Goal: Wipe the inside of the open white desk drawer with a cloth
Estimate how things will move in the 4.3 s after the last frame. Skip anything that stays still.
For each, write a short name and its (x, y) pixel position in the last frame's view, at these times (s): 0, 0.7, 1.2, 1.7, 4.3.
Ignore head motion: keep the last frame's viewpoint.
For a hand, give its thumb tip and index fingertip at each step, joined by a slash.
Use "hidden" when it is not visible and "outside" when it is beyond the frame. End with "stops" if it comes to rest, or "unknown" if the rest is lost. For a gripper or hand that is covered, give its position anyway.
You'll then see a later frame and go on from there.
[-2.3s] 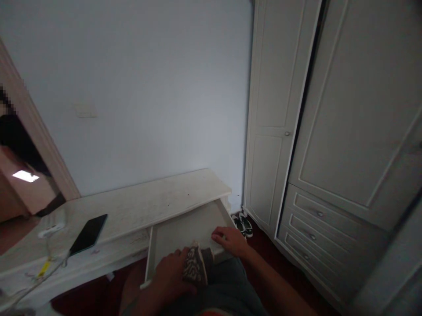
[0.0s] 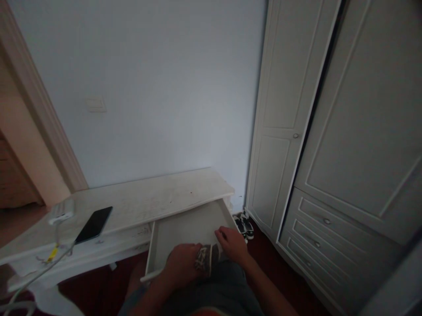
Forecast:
brown patterned cloth: (206, 259) (200, 253) (180, 243) (210, 224) (236, 213)
left hand: (208, 272)/(202, 257) (202, 263)/(201, 250) (183, 233)/(182, 231) (170, 240)/(171, 230) (158, 262)/(166, 262)
right hand: (216, 230)/(219, 238) (217, 228)/(219, 236) (215, 224)/(213, 219) (209, 236)/(210, 219) (233, 208)/(229, 205)

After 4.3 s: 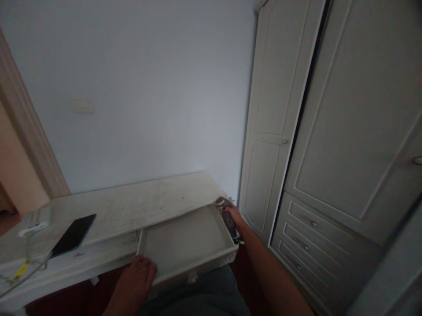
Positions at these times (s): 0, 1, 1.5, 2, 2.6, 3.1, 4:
brown patterned cloth: (228, 218) (181, 253) (144, 273) (131, 269) (151, 241) (148, 266) hidden
left hand: (144, 273)/(153, 272) (147, 273)/(160, 261) (131, 266)/(137, 255) (146, 274)/(141, 251) (148, 243)/(148, 234) (143, 271)/(147, 261) unknown
right hand: (225, 212)/(221, 210) (188, 270)/(188, 245) (146, 305)/(151, 262) (137, 297)/(143, 248) (195, 251)/(194, 246) (191, 251)/(196, 249) (192, 249)/(197, 249)

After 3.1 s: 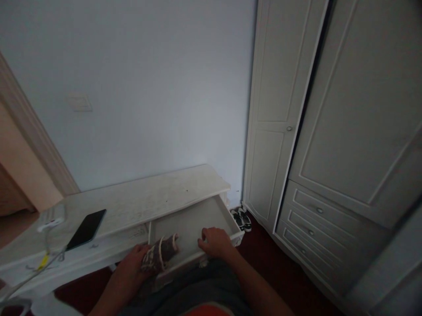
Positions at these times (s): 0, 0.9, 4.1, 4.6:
brown patterned cloth: (160, 254) hidden (224, 218) (192, 237)
right hand: (199, 239)/(204, 237) (199, 238)/(204, 237) (223, 230)/(223, 214) (195, 250)/(196, 232)

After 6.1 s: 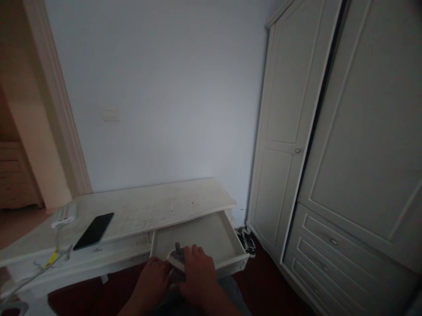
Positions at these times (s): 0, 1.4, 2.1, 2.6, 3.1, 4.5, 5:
brown patterned cloth: (177, 262) (192, 258) (203, 245) (228, 241) (223, 248) (245, 239) (251, 245)
left hand: (173, 270)/(174, 273) (183, 262)/(183, 261) (184, 265)/(185, 253) (185, 280)/(181, 280) (187, 281)/(180, 282) (185, 286)/(180, 283) unknown
right hand: (181, 286)/(183, 256) (191, 255)/(188, 252) (205, 235)/(202, 234) (228, 228)/(225, 221) (221, 254)/(222, 235) (242, 224)/(239, 223) (245, 226)/(238, 235)

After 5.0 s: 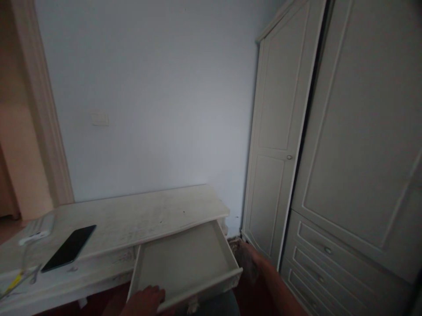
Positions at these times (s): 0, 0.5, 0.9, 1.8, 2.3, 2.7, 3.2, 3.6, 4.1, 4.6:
brown patterned cloth: (244, 257) (193, 261) (177, 272) (174, 272) (161, 285) (162, 283) (165, 286) (177, 276) (238, 256) (234, 241)
right hand: (237, 236)/(231, 246) (196, 273)/(194, 256) (180, 293)/(177, 261) (178, 281)/(179, 259) (158, 313)/(160, 260) outside/(155, 275) (166, 311)/(161, 269) (180, 300)/(171, 261) (239, 244)/(231, 232) (227, 230)/(221, 230)

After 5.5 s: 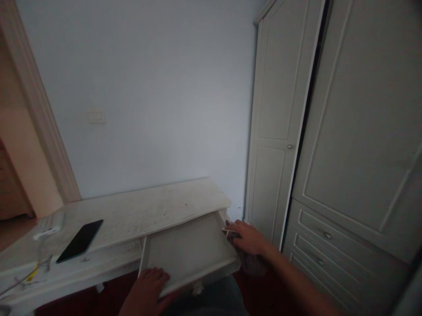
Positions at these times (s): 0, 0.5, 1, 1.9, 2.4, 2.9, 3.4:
brown patterned cloth: (243, 249) (159, 273) (178, 259) (180, 256) (144, 265) (174, 277) (178, 277)
right hand: (235, 243)/(225, 232) (157, 289)/(155, 269) (181, 265)/(182, 237) (172, 290)/(172, 249) (159, 290)/(160, 246) unknown

